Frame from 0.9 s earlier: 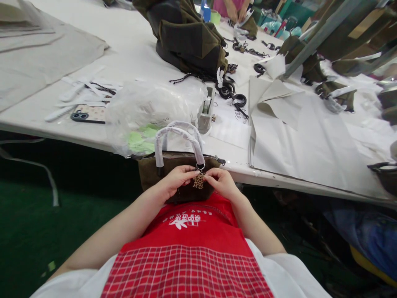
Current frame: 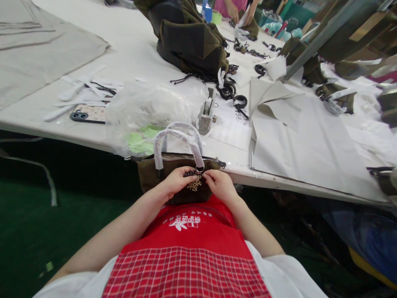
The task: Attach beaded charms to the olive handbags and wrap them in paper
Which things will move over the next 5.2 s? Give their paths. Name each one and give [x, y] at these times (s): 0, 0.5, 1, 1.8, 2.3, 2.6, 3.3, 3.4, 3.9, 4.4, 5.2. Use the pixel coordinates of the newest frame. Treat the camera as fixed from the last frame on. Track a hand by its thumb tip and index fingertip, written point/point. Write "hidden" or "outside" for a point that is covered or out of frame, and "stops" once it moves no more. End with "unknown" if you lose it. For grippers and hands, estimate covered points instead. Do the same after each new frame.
beaded charm with dark cord: [194, 182] [195, 182] [196, 180] [200, 182] [198, 173] [196, 173] [193, 172] [193, 172] [193, 173] [195, 173] [198, 171]
left hand: [200, 178]/[199, 174] [200, 178]/[199, 174] [200, 173]/[199, 172] [203, 170]/[198, 175] [201, 168]/[196, 175] [200, 170]/[198, 176] [197, 175]/[193, 181] [197, 175]/[193, 181] [193, 166]/[197, 171] [195, 169]/[197, 174] [196, 169]/[197, 172]

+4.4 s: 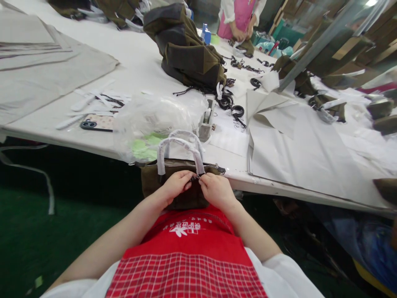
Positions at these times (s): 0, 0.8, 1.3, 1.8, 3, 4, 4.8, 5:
beaded charm with dark cord: [195, 178] [198, 176] [197, 181] [199, 183] [201, 179] [203, 184] [205, 181] [204, 180]
left hand: [196, 173]/[198, 179] [197, 174]/[198, 177] [193, 171]/[193, 171] [195, 177]/[197, 174] [201, 177]/[201, 174] [204, 178]/[204, 181] [203, 181]/[204, 186] [204, 181]/[204, 187]
right hand: [201, 181]/[201, 184] [202, 178]/[201, 178] [202, 175]/[202, 178] [203, 176]/[203, 179] [204, 173]/[204, 177] [211, 183]/[206, 181] [207, 184]/[206, 176] [207, 184]/[204, 177]

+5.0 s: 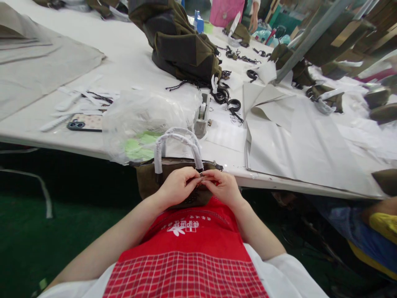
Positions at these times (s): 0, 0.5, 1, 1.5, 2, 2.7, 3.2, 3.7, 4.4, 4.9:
beaded charm with dark cord: [201, 180] [199, 179] [198, 177] [201, 180] [201, 182] [197, 181] [197, 188] [195, 190] [195, 185] [195, 184]
small white wrapping paper sheet: [226, 135] [226, 135] [226, 135] [226, 135] [226, 135] [226, 135] [226, 135] [226, 135] [227, 132] [254, 145]
left hand: [200, 180]/[201, 186] [197, 181]/[197, 189] [197, 179]/[196, 188] [200, 184]/[199, 190] [201, 185]/[200, 192] [195, 181]/[196, 177] [199, 183]/[197, 184] stops
right hand: [204, 183]/[200, 177] [201, 186]/[193, 177] [202, 184]/[195, 173] [205, 188]/[196, 173] [203, 188]/[195, 173] [198, 182]/[201, 179] [197, 187]/[204, 188] [200, 183]/[198, 187] [228, 150]/[228, 145] [268, 151]/[262, 144]

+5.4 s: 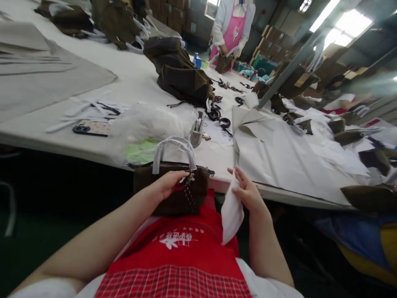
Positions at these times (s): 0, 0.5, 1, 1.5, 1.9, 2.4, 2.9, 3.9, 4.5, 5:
beaded charm with dark cord: [189, 184] [186, 180] [190, 187] [190, 187] [192, 188] [189, 187] [188, 188] [181, 194] stops
small white wrapping paper sheet: [231, 211] [200, 203] [186, 202] [184, 197] [184, 199] [183, 197] [183, 197] [174, 204] stops
left hand: [190, 175]/[190, 176] [190, 170]/[189, 172] [193, 179]/[190, 184] [178, 173]/[176, 173] [188, 178]/[191, 180] [192, 181]/[190, 177] [191, 179]/[190, 176] [185, 178]/[188, 177] [184, 175]/[186, 174] [187, 179]/[191, 168]
right hand: [232, 189]/[232, 174] [208, 181]/[207, 181] [196, 175]/[194, 175] [192, 177]/[193, 175] [194, 177]/[196, 175] [197, 179]/[198, 183] [190, 179]/[192, 183] [184, 173]/[183, 179] [187, 171]/[185, 180] [190, 172]/[186, 181]

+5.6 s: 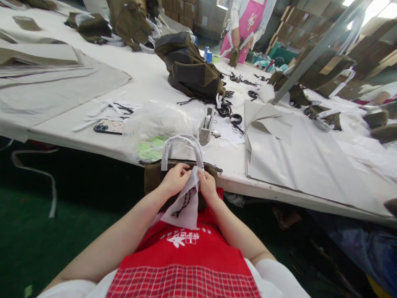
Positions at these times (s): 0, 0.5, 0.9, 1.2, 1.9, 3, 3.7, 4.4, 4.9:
small white wrapping paper sheet: [184, 204] [179, 202] [185, 196] [184, 195] [186, 194] [184, 192] [185, 194] [177, 197] [184, 186]
right hand: [200, 171]/[196, 179] [194, 179]/[192, 176] [193, 181]/[196, 176] [198, 179]/[197, 178] [201, 171]/[201, 173] [205, 134]/[205, 138] [198, 171]/[200, 177] [196, 178]/[196, 174] [184, 184]/[188, 192]

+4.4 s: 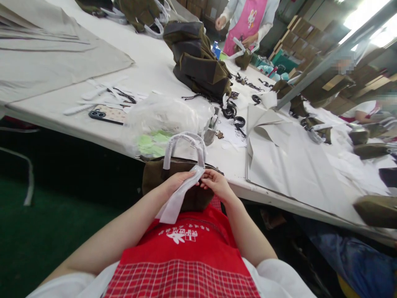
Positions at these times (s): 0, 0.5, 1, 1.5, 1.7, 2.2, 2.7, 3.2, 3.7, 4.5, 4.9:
small white wrapping paper sheet: [179, 196] [186, 186] [189, 177] [181, 191] [178, 195] [184, 193] [184, 191] [179, 193] [183, 189] [183, 191] [182, 193]
left hand: [199, 170]/[199, 180] [187, 190]/[187, 179] [181, 193]/[186, 179] [180, 180]/[181, 181] [190, 183]/[189, 194] [196, 183]/[196, 192] [195, 185]/[191, 193] [188, 190]/[186, 193] [189, 189]/[185, 192] [191, 190]/[189, 192] [192, 192]/[189, 192]
right hand: [201, 179]/[200, 174] [187, 184]/[190, 192] [188, 179]/[188, 188] [190, 176]/[190, 184] [187, 179]/[187, 185] [188, 191]/[190, 186] [193, 180]/[195, 185] [195, 182]/[201, 189] [211, 126]/[211, 129] [201, 172]/[203, 177] [188, 188]/[194, 195]

